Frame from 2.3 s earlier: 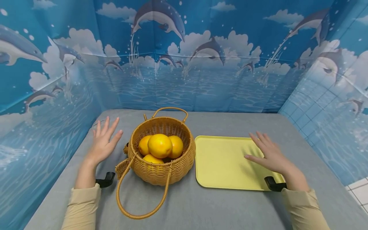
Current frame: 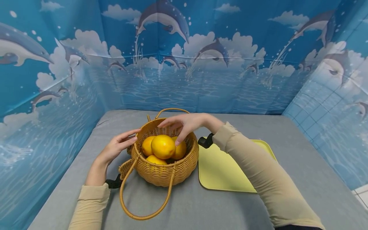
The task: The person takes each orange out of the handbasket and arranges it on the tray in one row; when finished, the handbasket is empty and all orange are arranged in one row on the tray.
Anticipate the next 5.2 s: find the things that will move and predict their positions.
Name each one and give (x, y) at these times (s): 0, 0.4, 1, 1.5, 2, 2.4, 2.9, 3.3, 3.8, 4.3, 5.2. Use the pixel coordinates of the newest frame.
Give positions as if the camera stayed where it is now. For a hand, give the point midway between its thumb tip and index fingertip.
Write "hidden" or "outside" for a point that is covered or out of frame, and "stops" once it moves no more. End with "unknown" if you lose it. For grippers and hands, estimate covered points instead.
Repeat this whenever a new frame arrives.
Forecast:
yellow-orange citrus fruit: (163, 147) (163, 147) (163, 147) (166, 147) (170, 137) (186, 123) (205, 124) (211, 134) (211, 141) (209, 147) (206, 144)
right hand: (172, 134) (169, 140) (168, 145) (169, 145) (174, 134) (191, 120) (211, 123) (217, 132) (218, 140) (213, 145) (211, 141)

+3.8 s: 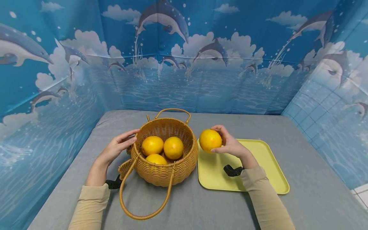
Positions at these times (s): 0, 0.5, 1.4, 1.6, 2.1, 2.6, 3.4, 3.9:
right hand: (217, 140) (212, 145) (211, 141) (211, 139) (211, 137) (212, 138) (214, 138) (217, 132)

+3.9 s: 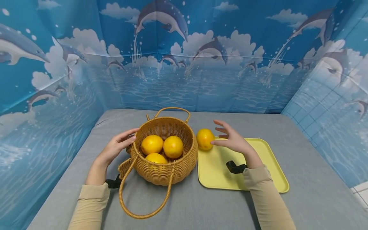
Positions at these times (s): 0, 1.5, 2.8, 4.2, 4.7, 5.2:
right hand: (217, 130) (176, 133) (173, 143) (173, 148) stops

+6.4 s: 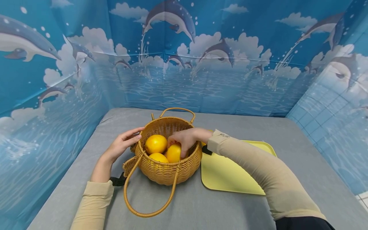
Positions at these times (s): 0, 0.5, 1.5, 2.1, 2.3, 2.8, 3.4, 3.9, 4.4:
yellow-orange citrus fruit: (175, 153) (175, 152) (171, 143) (186, 131) (196, 129) (219, 129) (232, 131) (231, 135) (229, 138)
right hand: (181, 153) (178, 152) (175, 140) (190, 130) (199, 127) (224, 126) (237, 126) (234, 128) (232, 130)

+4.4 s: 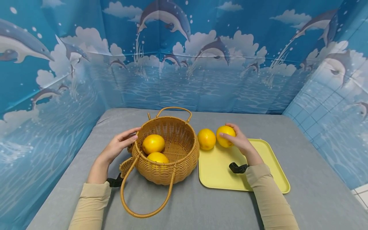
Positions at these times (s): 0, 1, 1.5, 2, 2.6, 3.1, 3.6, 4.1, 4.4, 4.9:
right hand: (229, 129) (230, 129) (229, 136) (230, 135) (230, 137) stops

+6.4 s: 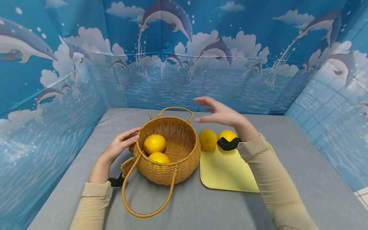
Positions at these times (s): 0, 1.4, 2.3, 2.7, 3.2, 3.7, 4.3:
yellow-orange citrus fruit: (155, 144) (155, 144) (156, 144) (159, 145) (161, 146) (162, 147) (163, 147)
right hand: (200, 110) (155, 136) (159, 140) (163, 141) (165, 143) (166, 144) (168, 146)

